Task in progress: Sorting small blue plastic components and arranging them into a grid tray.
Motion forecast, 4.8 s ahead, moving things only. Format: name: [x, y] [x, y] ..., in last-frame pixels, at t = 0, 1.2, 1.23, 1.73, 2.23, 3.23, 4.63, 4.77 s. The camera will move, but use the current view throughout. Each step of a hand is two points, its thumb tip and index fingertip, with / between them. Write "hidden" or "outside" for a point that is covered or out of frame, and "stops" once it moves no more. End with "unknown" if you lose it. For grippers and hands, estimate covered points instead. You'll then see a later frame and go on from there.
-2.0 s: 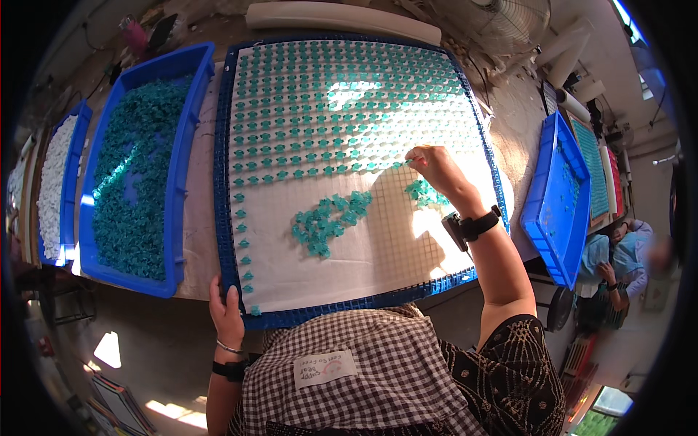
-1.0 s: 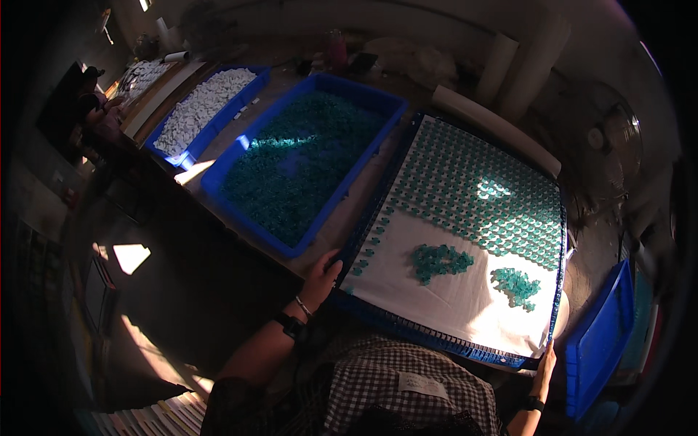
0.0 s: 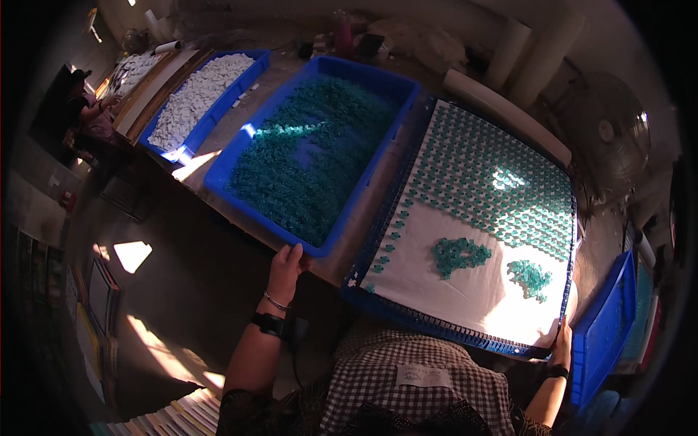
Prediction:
small teal plastic component: hidden [489, 278] [488, 277] [446, 228] [422, 210] stops
small teal plastic component: hidden hidden hidden hidden hidden [445, 229] [429, 216] [429, 216]
left hand: [299, 245]/[305, 251] [354, 267]/[347, 251] [353, 267]/[346, 252] [361, 271]/[353, 256] stops
right hand: [568, 317]/[554, 324] [481, 277]/[486, 268] [481, 274]/[486, 266] [447, 236]/[446, 232] [426, 215]/[424, 211] [444, 230]/[445, 225] [437, 228]/[436, 220] [439, 252]/[438, 242]

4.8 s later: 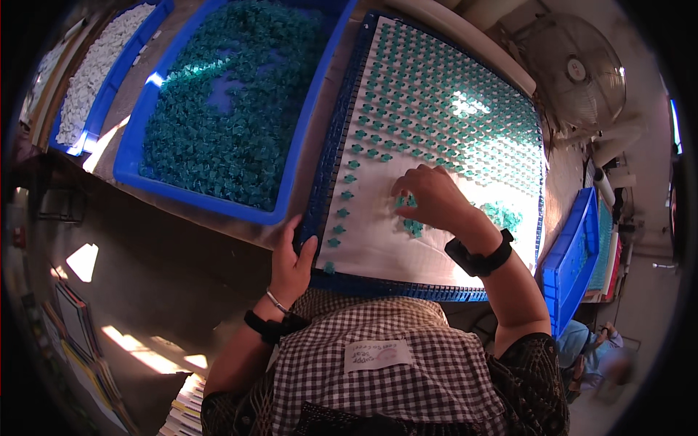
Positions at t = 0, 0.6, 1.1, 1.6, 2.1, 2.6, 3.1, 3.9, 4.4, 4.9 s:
small teal plastic component: [400, 201] [401, 165] stops
small teal plastic component: hidden hidden hidden hidden hidden hidden [428, 196] [430, 189] [423, 170] [421, 169]
left hand: [315, 239]/[298, 215] [314, 242]/[298, 218] [312, 238]/[296, 216] [327, 230]/[314, 208] [313, 238]/[297, 216] [315, 240]/[299, 217] [312, 238]/[298, 215] [308, 237]/[295, 215] unknown
right hand: [401, 201]/[398, 189] [404, 171]/[401, 164] [407, 184]/[413, 177] [426, 170]/[433, 166] [421, 174]/[420, 167] [415, 170]/[413, 164] [434, 201]/[425, 190] [433, 191]/[431, 185] [425, 172]/[422, 166] [442, 210]/[443, 201]

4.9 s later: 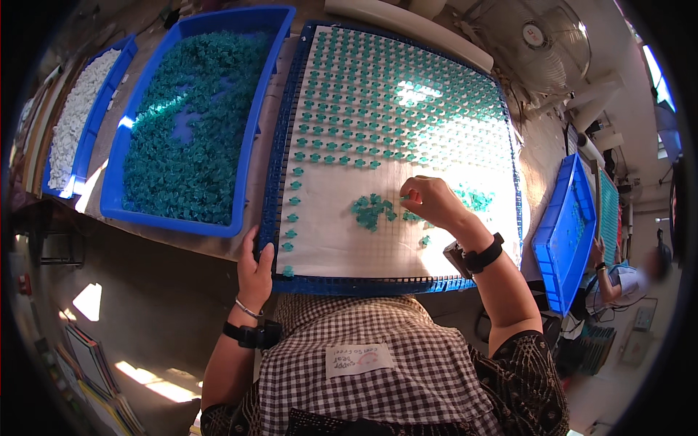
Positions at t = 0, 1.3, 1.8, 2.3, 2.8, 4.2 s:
small teal plastic component: [405, 197] [387, 167] stops
small teal plastic component: hidden [392, 204] [399, 179] [404, 177] [399, 168] [400, 169]
right hand: [402, 202]/[403, 193] [396, 203]/[396, 193] [404, 183]/[405, 177] [402, 184]/[402, 176] [401, 176]/[400, 168] [413, 179]/[411, 172]

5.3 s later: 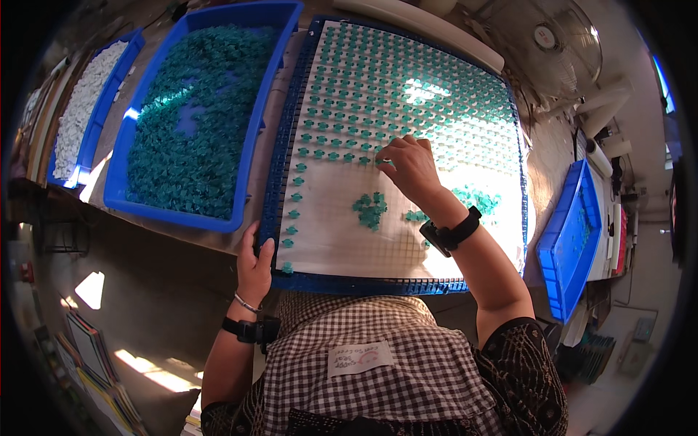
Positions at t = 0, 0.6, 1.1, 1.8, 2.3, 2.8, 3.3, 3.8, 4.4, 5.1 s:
small teal plastic component: hidden hidden hidden hidden hidden hidden hidden [465, 203] [467, 176] [462, 171]
right hand: [381, 167]/[381, 159] [406, 163]/[406, 155] [433, 186]/[429, 180] [428, 175]/[424, 168] [415, 175]/[414, 169] [424, 174]/[425, 167] [425, 176]/[426, 170] [466, 196]/[467, 200] [467, 182]/[466, 176] [461, 175]/[462, 171]

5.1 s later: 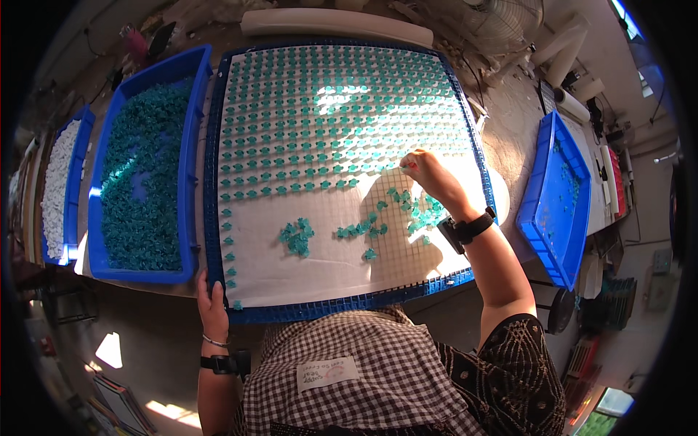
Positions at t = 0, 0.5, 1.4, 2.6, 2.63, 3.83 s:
right hand: [402, 170]/[403, 165] [401, 163]/[401, 155] [422, 177]/[423, 171] [419, 167]/[425, 164] [422, 172]/[429, 169] [431, 168]/[432, 164]

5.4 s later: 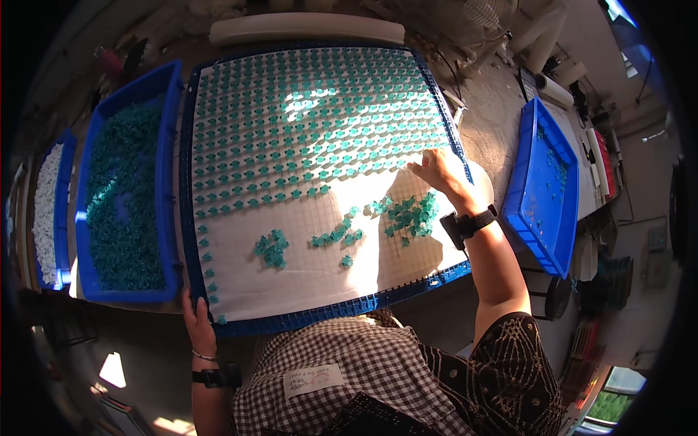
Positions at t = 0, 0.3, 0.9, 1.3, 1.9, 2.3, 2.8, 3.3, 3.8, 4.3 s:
blue grid tray with white liner: [311, 181] [311, 181] [311, 181] [311, 181] [311, 181] [311, 181] [311, 181] [325, 184] outside outside
small teal plastic component: hidden hidden hidden hidden [432, 171] [424, 159] hidden hidden hidden hidden
right hand: [416, 166]/[421, 159] [415, 168]/[418, 160] [417, 159]/[420, 155] [415, 159]/[416, 156] [427, 173]/[431, 167] [425, 160]/[423, 156] [436, 164]/[439, 148] [472, 210]/[474, 217] [449, 183]/[444, 179] [457, 182]/[452, 177]

